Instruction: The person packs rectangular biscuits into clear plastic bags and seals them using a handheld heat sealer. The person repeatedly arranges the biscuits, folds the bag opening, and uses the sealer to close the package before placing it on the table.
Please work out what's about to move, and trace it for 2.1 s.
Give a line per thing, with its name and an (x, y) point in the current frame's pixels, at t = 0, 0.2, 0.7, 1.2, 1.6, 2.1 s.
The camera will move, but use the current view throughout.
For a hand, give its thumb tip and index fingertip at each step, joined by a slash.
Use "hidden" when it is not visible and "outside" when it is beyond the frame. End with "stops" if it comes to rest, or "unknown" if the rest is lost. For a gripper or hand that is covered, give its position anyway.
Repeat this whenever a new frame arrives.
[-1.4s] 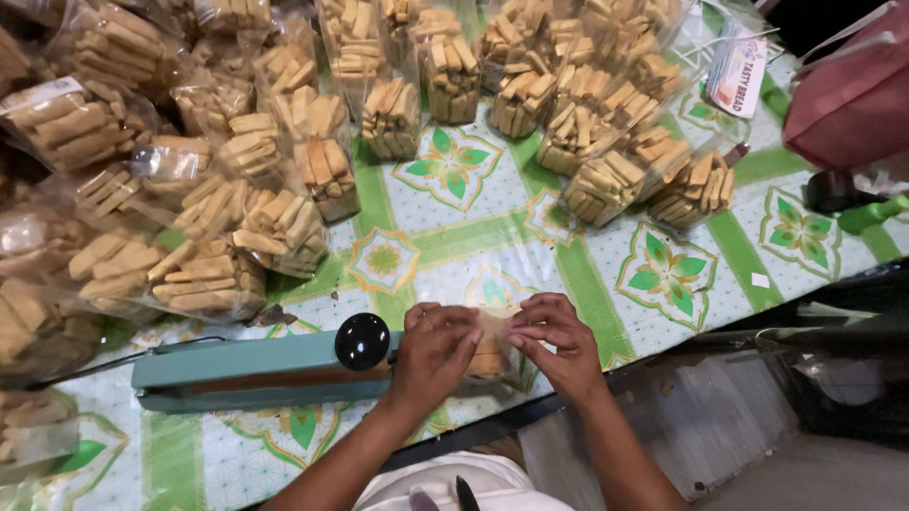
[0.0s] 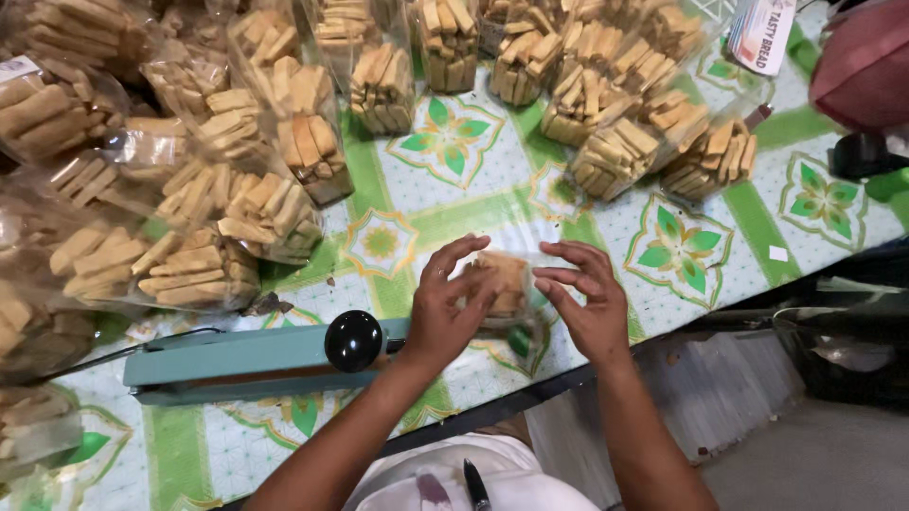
clear plastic bag of biscuits: (501, 288) (498, 291) (502, 299) (504, 300) (506, 306) (499, 309)
left hand: (495, 292)/(496, 268) (489, 326)/(478, 280) (490, 317)/(485, 307) (491, 308)/(498, 302) (496, 339)/(496, 316) (491, 314)/(490, 300)
right hand: (541, 286)/(542, 268) (530, 321)/(543, 290) (527, 315)/(528, 304) stops

